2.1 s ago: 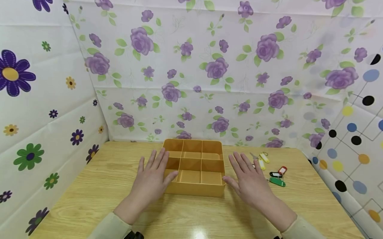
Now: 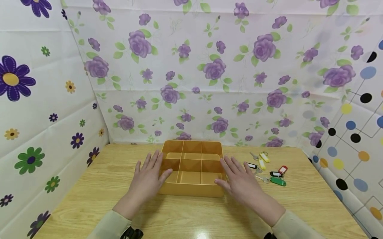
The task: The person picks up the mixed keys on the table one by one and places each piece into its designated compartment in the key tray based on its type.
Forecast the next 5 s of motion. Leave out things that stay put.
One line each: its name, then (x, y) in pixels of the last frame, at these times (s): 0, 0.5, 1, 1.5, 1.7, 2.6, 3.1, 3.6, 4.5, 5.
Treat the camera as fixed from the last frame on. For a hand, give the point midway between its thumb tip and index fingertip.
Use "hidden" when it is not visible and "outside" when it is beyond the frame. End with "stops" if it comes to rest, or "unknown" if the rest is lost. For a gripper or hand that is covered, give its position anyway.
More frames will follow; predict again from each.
right hand: (215, 168) (214, 169) (214, 170) (218, 171) (219, 171) (233, 164) (245, 162) (250, 163) (251, 166) (249, 168)

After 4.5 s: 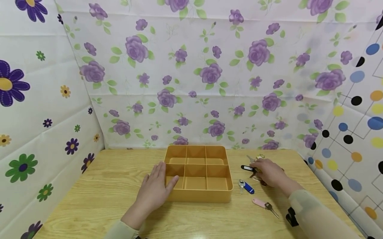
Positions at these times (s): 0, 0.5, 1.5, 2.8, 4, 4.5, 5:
key with black tag: (248, 169) (249, 170) (251, 171) (251, 158) (235, 150) (231, 150) (224, 150)
right hand: (248, 169) (246, 170) (250, 173) (249, 164) (234, 156) (230, 157) (224, 156)

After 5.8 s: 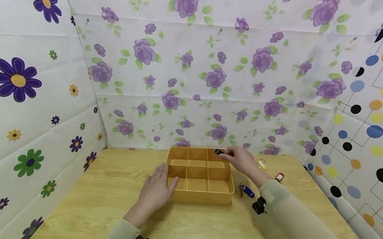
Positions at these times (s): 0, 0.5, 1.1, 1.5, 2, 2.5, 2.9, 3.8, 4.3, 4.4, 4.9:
key with black tag: (220, 152) (217, 152) (217, 166) stops
right hand: (221, 157) (217, 156) (217, 152) (223, 151) (232, 152) (243, 154) (250, 156) (265, 164) (269, 169) (270, 171) (272, 179)

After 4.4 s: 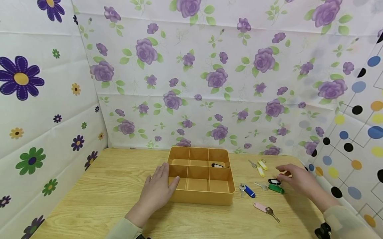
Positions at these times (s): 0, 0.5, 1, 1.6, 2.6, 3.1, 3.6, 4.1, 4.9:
key with black tag: (274, 181) (274, 181) (274, 181) (276, 183) (276, 183) (275, 180) (275, 174) (274, 170) (271, 177)
right hand: (271, 171) (273, 179) (272, 182) (271, 183) (274, 182) (273, 179) (273, 174) (272, 171) (276, 172)

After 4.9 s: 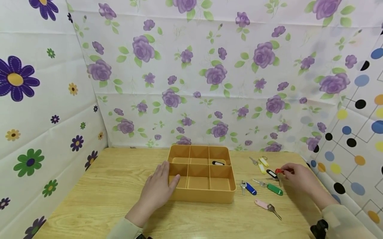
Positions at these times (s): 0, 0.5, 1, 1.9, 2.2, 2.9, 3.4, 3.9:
right hand: (278, 169) (277, 172) (270, 176) stops

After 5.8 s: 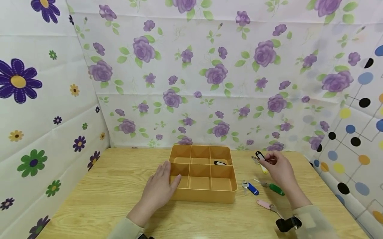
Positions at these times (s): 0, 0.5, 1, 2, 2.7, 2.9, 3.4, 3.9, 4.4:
key with black tag: (261, 157) (250, 155) (242, 154) (227, 156) (226, 155) (225, 155) (225, 155) (225, 155) hidden
right hand: (257, 159) (248, 156) (241, 154) (226, 155) stops

